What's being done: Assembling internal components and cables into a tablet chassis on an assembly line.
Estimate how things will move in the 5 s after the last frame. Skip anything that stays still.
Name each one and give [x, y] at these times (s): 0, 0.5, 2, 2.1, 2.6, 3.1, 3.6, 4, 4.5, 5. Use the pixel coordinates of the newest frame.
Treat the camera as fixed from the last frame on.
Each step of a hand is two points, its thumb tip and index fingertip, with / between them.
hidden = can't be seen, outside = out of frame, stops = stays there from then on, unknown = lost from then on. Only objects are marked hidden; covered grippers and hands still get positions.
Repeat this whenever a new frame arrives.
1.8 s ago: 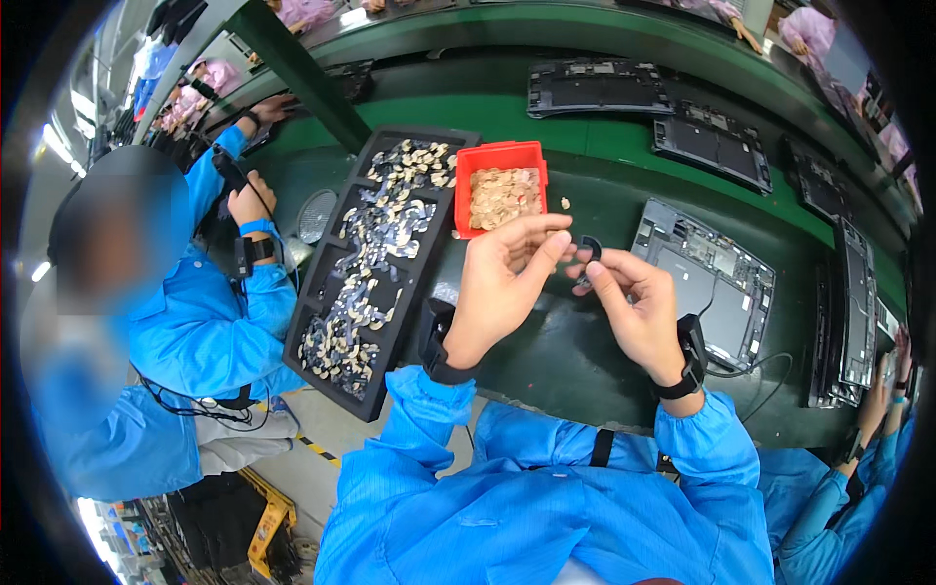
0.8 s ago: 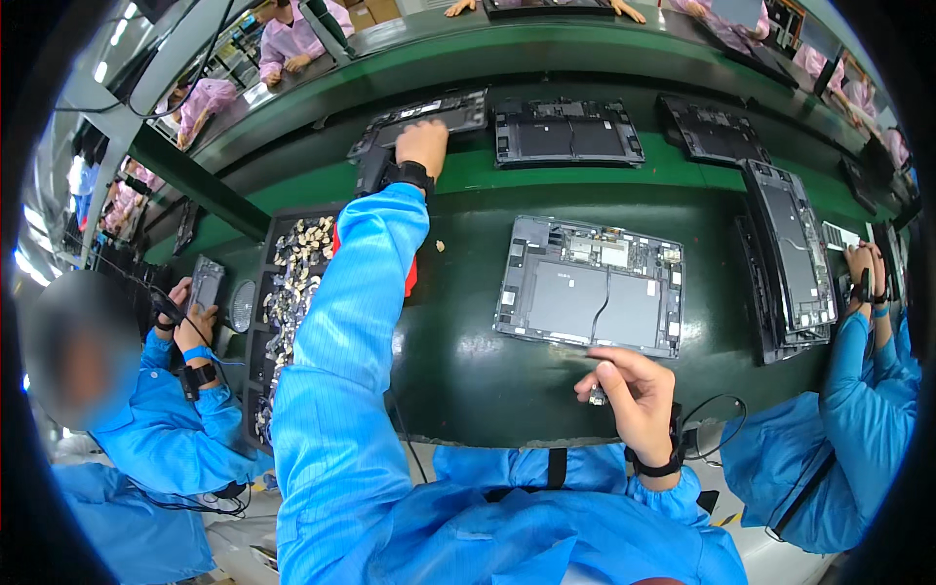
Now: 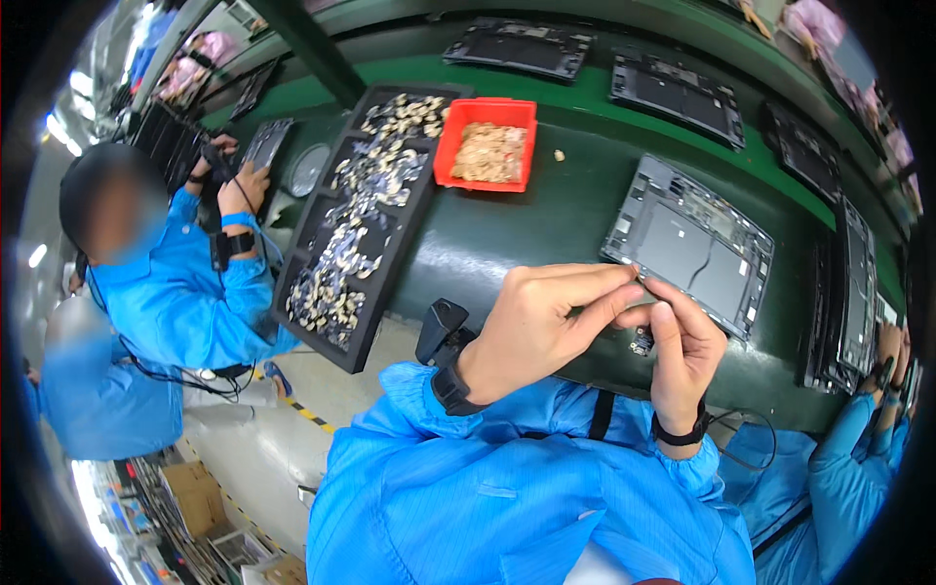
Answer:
black flex cable: [643, 304] [587, 307] [592, 244] [594, 249] [625, 291] [653, 286] [721, 359] [726, 348] [703, 305] [695, 305]
open gray tablet chassis: [690, 246] [690, 246] [690, 246] [690, 246] [690, 246] [690, 246] [690, 246] [661, 298] [639, 345] [641, 348]
left hand: [622, 297]/[625, 268] [566, 281]/[570, 260] [555, 229]/[550, 249] [552, 232]/[549, 251] [562, 338]/[557, 338] [575, 400]/[587, 377] [708, 238]/[702, 228] [689, 264]/[694, 223] [658, 316]/[686, 296] [660, 319]/[680, 302]
right hand: [654, 308]/[644, 273] [592, 309]/[578, 276] [592, 217]/[579, 182] [592, 221]/[578, 184] [615, 261]/[602, 235] [668, 282]/[657, 260] [724, 353]/[727, 342] [728, 349]/[729, 343] [709, 304]/[709, 303] [698, 304]/[698, 304]

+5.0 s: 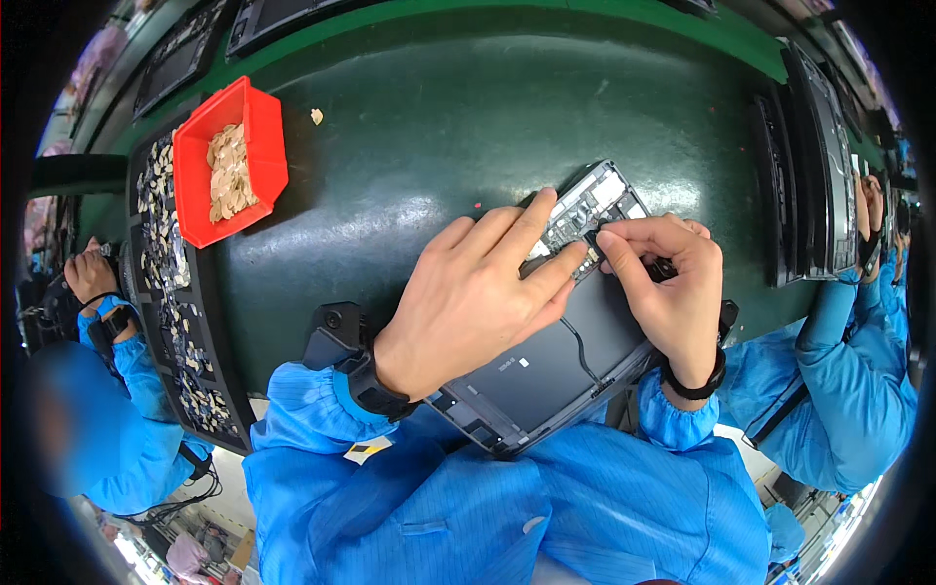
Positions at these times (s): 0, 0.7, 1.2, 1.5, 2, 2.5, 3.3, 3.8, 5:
black flex cable: [603, 241] [600, 244] [598, 244] [597, 244] [626, 257] [656, 255] hidden hidden hidden
left hand: [553, 282]/[577, 252] [551, 284]/[576, 251] [552, 283]/[575, 251] [553, 279]/[577, 247] [587, 276]/[600, 239] [637, 279]/[644, 254] [631, 273]/[639, 253] [634, 331]/[629, 242] [432, 339]/[425, 333]
right hand: [608, 239]/[607, 239] [606, 242]/[608, 244] [605, 242]/[605, 244] [601, 240]/[603, 243] [664, 267]/[655, 241] [681, 222]/[684, 204] [686, 218]/[687, 203] [658, 245]/[660, 231] unknown

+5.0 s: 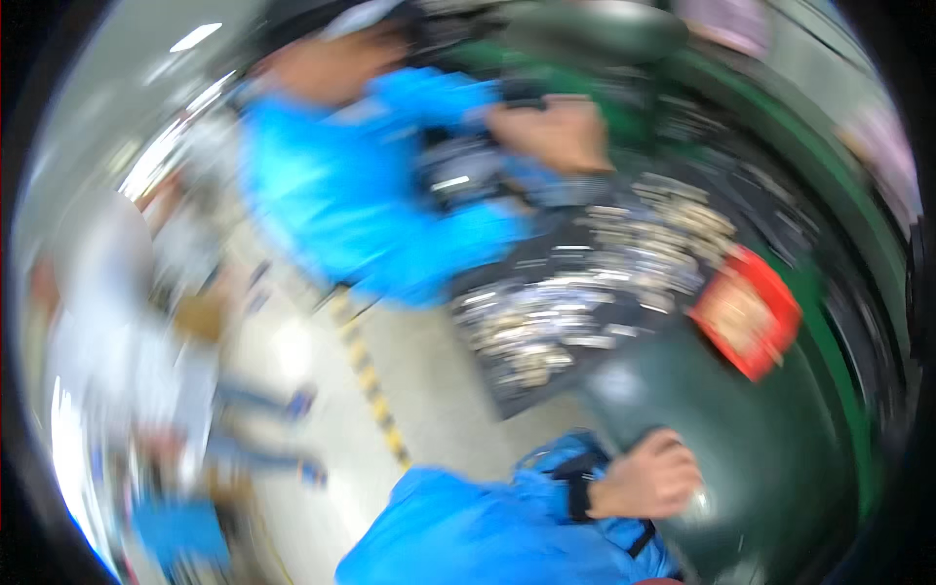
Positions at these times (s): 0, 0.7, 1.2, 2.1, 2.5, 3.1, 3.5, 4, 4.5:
black flex cable: hidden hidden hidden hidden hidden [587, 270] [687, 433] [743, 501] [746, 494]
open gray tablet chassis: [820, 299] [820, 299] [730, 171] [777, 405] [770, 475] [793, 510] [726, 502] [762, 456] [762, 456]
left hand: [683, 488]/[685, 482] [695, 469]/[692, 467] [685, 478]/[693, 470] [659, 447]/[663, 439] [554, 284]/[548, 267] [582, 283]/[580, 267] [669, 420]/[678, 401] [727, 497]/[734, 477] [739, 493]/[758, 478]
right hand: [855, 201]/[860, 184] [630, 110]/[626, 91] [766, 213]/[786, 179] unknown

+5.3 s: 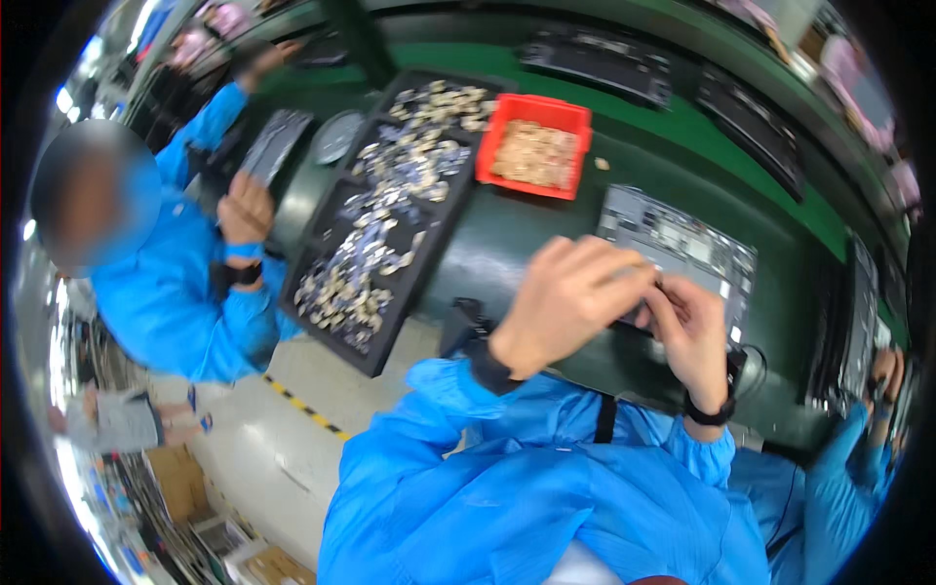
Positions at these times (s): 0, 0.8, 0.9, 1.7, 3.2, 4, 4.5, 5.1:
black flex cable: [654, 285] [692, 252] [695, 258] [724, 416] [710, 342] stops
open gray tablet chassis: [677, 263] [677, 263] [677, 263] [676, 279] [658, 355] stops
left hand: [630, 293]/[643, 273] [615, 191]/[597, 192] [628, 180]/[605, 185] [694, 293]/[727, 265] [671, 354]/[692, 333] [671, 353]/[695, 333] stops
right hand: [653, 293]/[644, 283] [696, 279]/[688, 262] [709, 275]/[703, 258] [735, 405]/[734, 395] [715, 343]/[714, 346] stops

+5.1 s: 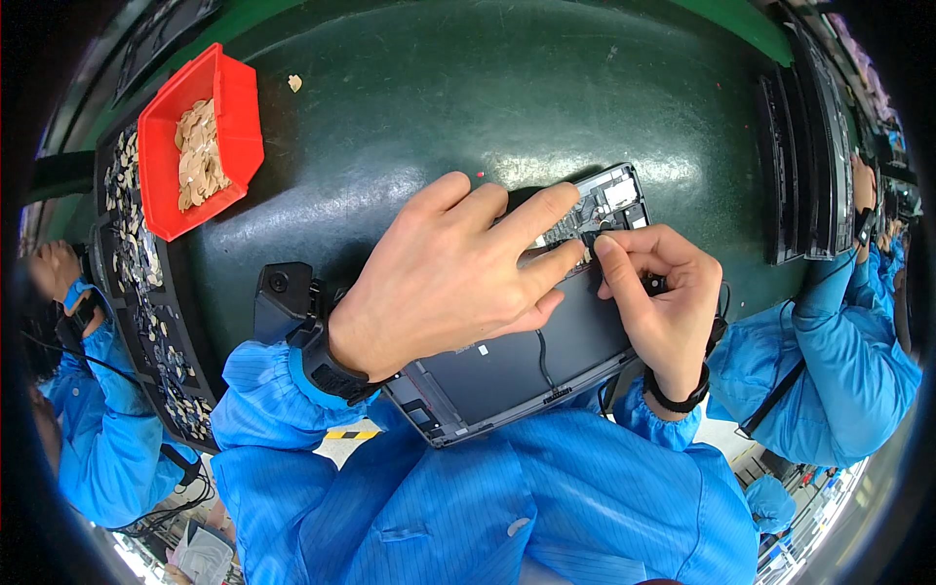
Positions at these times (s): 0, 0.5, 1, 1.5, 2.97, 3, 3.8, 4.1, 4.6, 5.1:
black flex cable: [594, 243] [602, 239] [594, 241] [593, 243] [646, 281] [644, 279] hidden hidden hidden hidden
open gray tablet chassis: [515, 307] [515, 307] [515, 307] [515, 307] [515, 307] [515, 307] [515, 307] [515, 307] [505, 291] [606, 98]
left hand: [527, 283]/[558, 247] [532, 287]/[572, 243] [525, 289]/[562, 247] [526, 290]/[563, 248] [620, 301]/[628, 281] [619, 305]/[627, 285] [616, 287]/[625, 266] [623, 292]/[624, 259] [594, 336]/[614, 277] [590, 448]/[620, 370]
right hand: [604, 245]/[603, 246] [614, 238]/[613, 242] [603, 244]/[603, 247] [602, 246]/[604, 250] [683, 241]/[676, 216] [680, 243]/[673, 219] [657, 242]/[653, 223] [650, 246]/[642, 233] [647, 253]/[655, 260] [786, 117]/[764, 91]

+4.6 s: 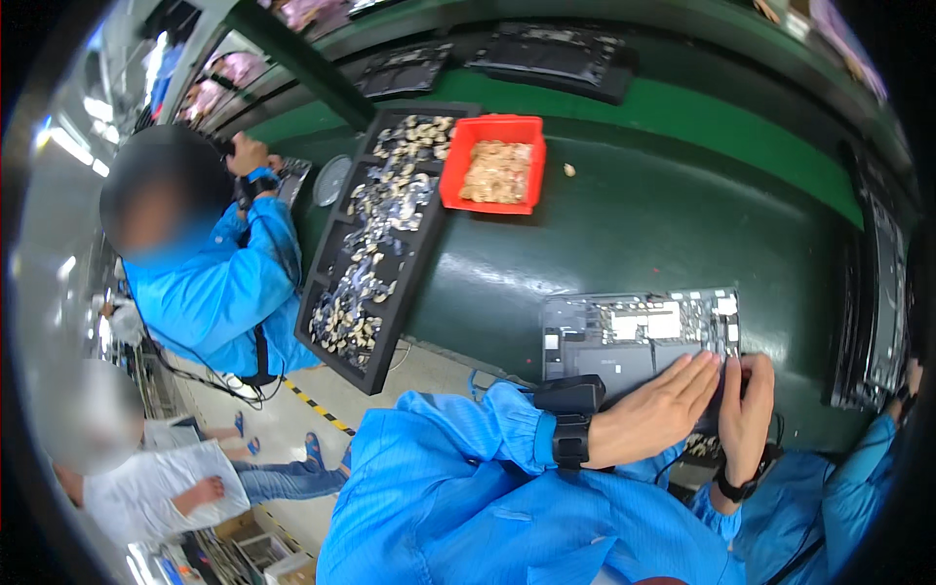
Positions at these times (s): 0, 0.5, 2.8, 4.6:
open gray tablet chassis: [641, 351] [733, 245] hidden hidden
open gray tablet chassis: hidden hidden [701, 68] [716, 248]
left hand: [682, 414]/[710, 372] [664, 455]/[702, 384] [567, 353]/[566, 340] [383, 232]/[378, 230]
right hand: [736, 363]/[740, 371] [846, 266]/[839, 249] [814, 167]/[789, 101] [818, 296]/[810, 276]

